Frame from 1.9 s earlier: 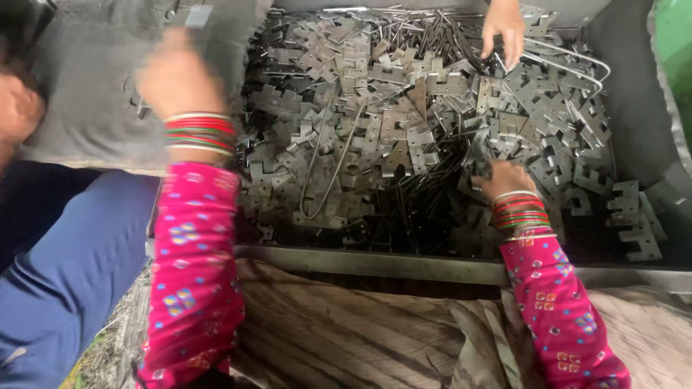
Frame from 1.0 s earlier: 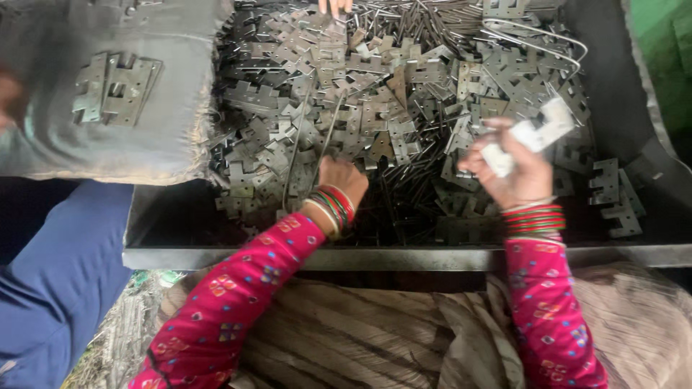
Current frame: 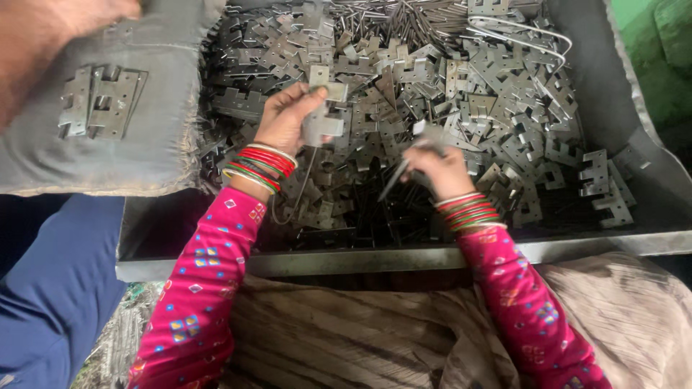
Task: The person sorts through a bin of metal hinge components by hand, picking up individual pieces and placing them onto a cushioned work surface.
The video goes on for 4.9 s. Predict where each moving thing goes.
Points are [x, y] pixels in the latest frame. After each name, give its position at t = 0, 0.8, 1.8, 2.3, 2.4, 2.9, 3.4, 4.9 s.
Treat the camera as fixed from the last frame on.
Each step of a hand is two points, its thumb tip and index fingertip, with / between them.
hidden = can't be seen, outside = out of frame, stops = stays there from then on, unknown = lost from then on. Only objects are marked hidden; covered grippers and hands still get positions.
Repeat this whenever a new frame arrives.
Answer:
steel hinge leaf: [428, 140] [373, 142] [61, 89] [65, 104] [65, 104] hidden hidden hidden
steel hinge leaf: [322, 106] [376, 137] [53, 93] [52, 115] [52, 115] hidden hidden hidden
steel hinge leaf: hidden [452, 139] [440, 148] [513, 102] [508, 127] [439, 149] [414, 178] hidden
steel hinge leaf: hidden hidden hidden hidden hidden [356, 114] [348, 138] hidden
left hand: [320, 91]/[324, 94] [359, 155]/[360, 130] [51, 95]/[58, 94] [339, 143]/[338, 146] [353, 157]/[352, 155] [342, 134]/[342, 129] [334, 110]/[331, 107] [172, 70]/[145, 45]
right hand: [406, 163]/[403, 159] [445, 166]/[466, 150] [470, 151]/[469, 129] [515, 129]/[540, 100] [514, 129]/[524, 114] [432, 162]/[424, 149] [404, 189]/[408, 177] [454, 155]/[462, 140]

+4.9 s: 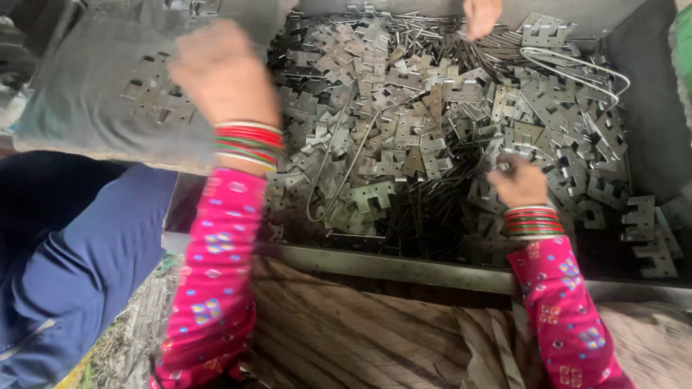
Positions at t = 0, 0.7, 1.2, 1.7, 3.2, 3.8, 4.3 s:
steel hinge leaf: [506, 164] [522, 163] [427, 192] [470, 199] hidden hidden hidden
steel hinge leaf: hidden hidden [405, 147] [419, 167] hidden hidden hidden
steel hinge leaf: hidden hidden hidden hidden [622, 183] [449, 207] [521, 201]
left hand: [241, 59]/[223, 33] [387, 164]/[388, 154] [410, 140]/[404, 113] [421, 148]/[427, 160] [387, 180]/[385, 179] [378, 186]/[379, 186] [428, 168]/[417, 159]
right hand: [492, 174]/[503, 160] [513, 171]/[509, 150] [436, 211]/[440, 200] [481, 173]/[462, 172] [569, 160]/[554, 154] [419, 219]/[425, 205] [488, 169]/[468, 170]

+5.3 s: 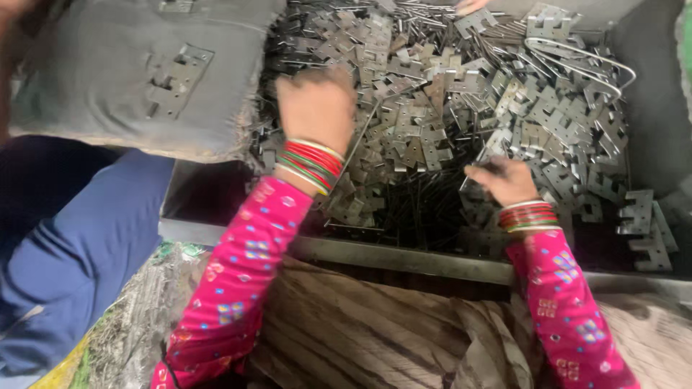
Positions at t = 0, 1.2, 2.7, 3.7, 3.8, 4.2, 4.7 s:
steel hinge leaf: [489, 160] [491, 152] [181, 89] [181, 89] [181, 89] [181, 89] hidden
steel hinge leaf: hidden [389, 110] [164, 89] [164, 89] [164, 89] [164, 89] hidden
steel hinge leaf: hidden hidden [477, 184] [542, 155] [537, 174] [427, 187] [190, 60]
steel hinge leaf: hidden hidden hidden [394, 125] [388, 115] [418, 184] [173, 52]
steel hinge pin: hidden hidden hidden [481, 175] [518, 167] hidden hidden
left hand: [333, 100]/[329, 86] [379, 92]/[382, 93] [370, 134]/[370, 131] [385, 125]/[390, 114] [384, 104]/[387, 97] [424, 192]/[419, 176] [146, 28]/[143, 37]
right hand: [470, 174]/[481, 173] [458, 160]/[457, 161] [489, 184]/[477, 175] [496, 157]/[498, 156] [543, 149]/[540, 149] [442, 163]/[415, 179] [472, 171]/[495, 156]

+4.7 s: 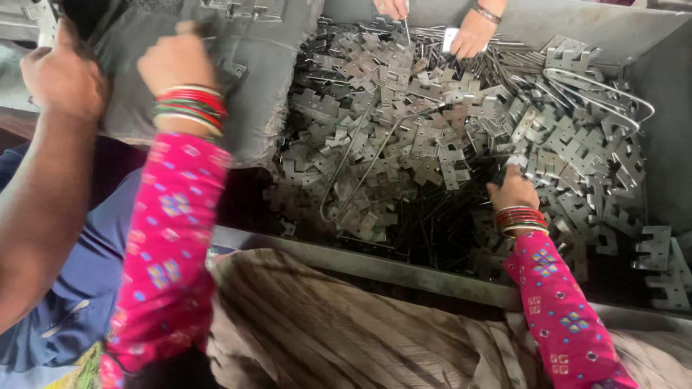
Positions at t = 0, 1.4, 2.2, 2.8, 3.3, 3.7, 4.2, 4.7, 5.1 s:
steel hinge leaf: [225, 67] [214, 97] [214, 97] [214, 97] [214, 97] [214, 97] [214, 97] [214, 97] hidden
steel hinge leaf: [211, 59] [198, 94] [198, 94] [198, 94] [198, 94] [198, 94] [198, 94] [198, 94] hidden
steel hinge leaf: [517, 162] [513, 146] [447, 180] [306, 68] [247, 74] [202, 78] [148, 83] [148, 83] hidden
steel hinge leaf: hidden [453, 178] [432, 179] [298, 67] [238, 72] [193, 77] [138, 81] [138, 81] hidden
steel hinge leaf: hidden hidden hidden [503, 175] [509, 179] [524, 169] [586, 167] [527, 151] [506, 183]
steel hinge leaf: hidden hidden hidden hidden hidden hidden hidden [424, 157] [432, 144]
left hand: [189, 38]/[186, 45] [419, 156]/[424, 158] [429, 190]/[424, 171] [306, 94]/[313, 67] [129, 62]/[119, 47] [406, 109]/[397, 109] [437, 177]/[440, 170] [392, 115]/[404, 135] [414, 169]/[416, 143]
right hand: [488, 187]/[513, 173] [497, 139]/[511, 144] [437, 164]/[424, 162] [488, 192]/[516, 167] [494, 195]/[522, 174] [564, 161]/[563, 157] [574, 158]/[567, 149] [509, 150]/[515, 148] [500, 176]/[487, 171]

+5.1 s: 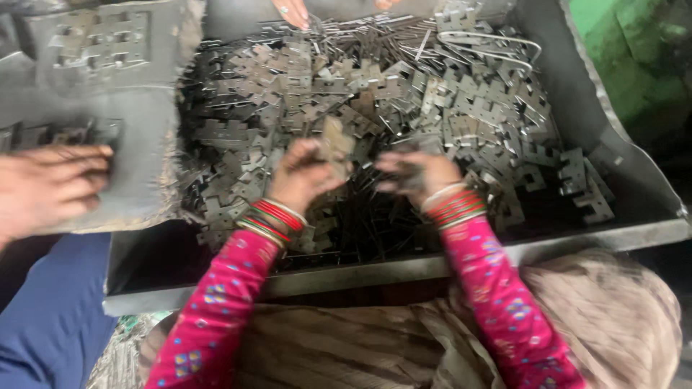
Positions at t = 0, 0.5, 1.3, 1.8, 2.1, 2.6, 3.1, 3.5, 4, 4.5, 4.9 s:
steel hinge leaf: [416, 162] [286, 122] [99, 150] [99, 150] [99, 150] [99, 150] hidden hidden hidden hidden hidden
steel hinge leaf: [335, 146] [280, 122] [80, 154] [80, 154] [80, 154] [80, 154] hidden hidden hidden hidden hidden
steel hinge leaf: hidden hidden [420, 173] [478, 146] [416, 170] [462, 152] [356, 161] [254, 160] [102, 158] stops
steel hinge leaf: hidden hidden hidden hidden [337, 167] [286, 134] [349, 159] [242, 159] [83, 160] stops
steel hinge leaf: hidden hidden hidden hidden hidden hidden hidden [425, 205] [473, 162] [425, 153] [377, 165]
left hand: [326, 174]/[321, 149] [271, 145]/[269, 127] [305, 155]/[295, 147] [337, 173]/[337, 166] [330, 147]/[322, 143] [290, 119]/[294, 116] [340, 175]/[339, 156] [79, 132]/[73, 122] [328, 182]/[329, 180] [327, 190]/[327, 181] [316, 181]/[313, 177]
right hand: [410, 157]/[398, 156] [414, 182]/[423, 175] [433, 157]/[436, 153] [475, 144]/[461, 135] [412, 181]/[427, 176] [460, 134]/[451, 135] [384, 194]/[387, 183] [436, 202]/[440, 185] [539, 130]/[513, 137] [400, 163]/[401, 169] [376, 170]/[384, 168]

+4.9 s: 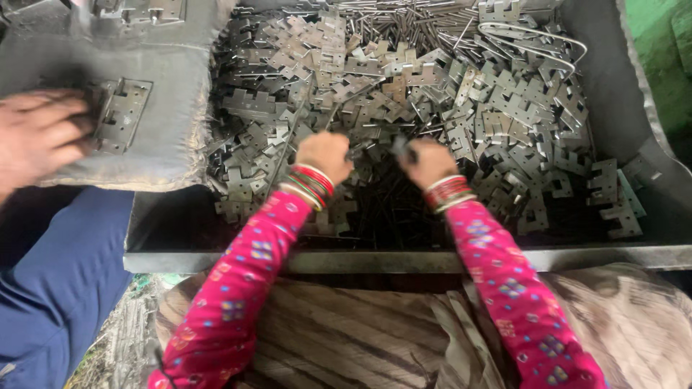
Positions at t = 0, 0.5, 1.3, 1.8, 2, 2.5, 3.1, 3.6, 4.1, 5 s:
steel hinge leaf: [402, 149] [450, 172] [282, 128] [141, 91] stops
steel hinge leaf: hidden [379, 140] [238, 114] [127, 93] [127, 93] [127, 93] [127, 93] hidden hidden hidden
steel hinge leaf: hidden hidden [456, 192] [577, 154] [502, 168] [462, 132] [410, 183] [117, 49] [116, 79] [116, 79]
steel hinge leaf: hidden [378, 192] [378, 192] [390, 192] [387, 178] [367, 141] [401, 179] [106, 47] [101, 82] [101, 82]
steel hinge leaf: hidden hidden hidden hidden hidden hidden hidden [444, 196] [452, 171] [430, 179]
left hand: [340, 160]/[336, 155] [374, 143]/[380, 136] [150, 80]/[124, 58] [380, 187]/[378, 182] [382, 186]/[380, 183] [364, 134]/[363, 130] [421, 192]/[402, 162] [106, 63]/[97, 51] [357, 140]/[355, 145] [326, 143]/[325, 148]
right hand: [401, 154]/[409, 154] [450, 145]/[440, 146] [465, 204]/[470, 185] [620, 121]/[573, 122] [542, 126]/[484, 152] [452, 137]/[462, 131] [414, 155]/[390, 166] [449, 202]/[455, 192] [496, 163]/[490, 161] [428, 195]/[437, 186]

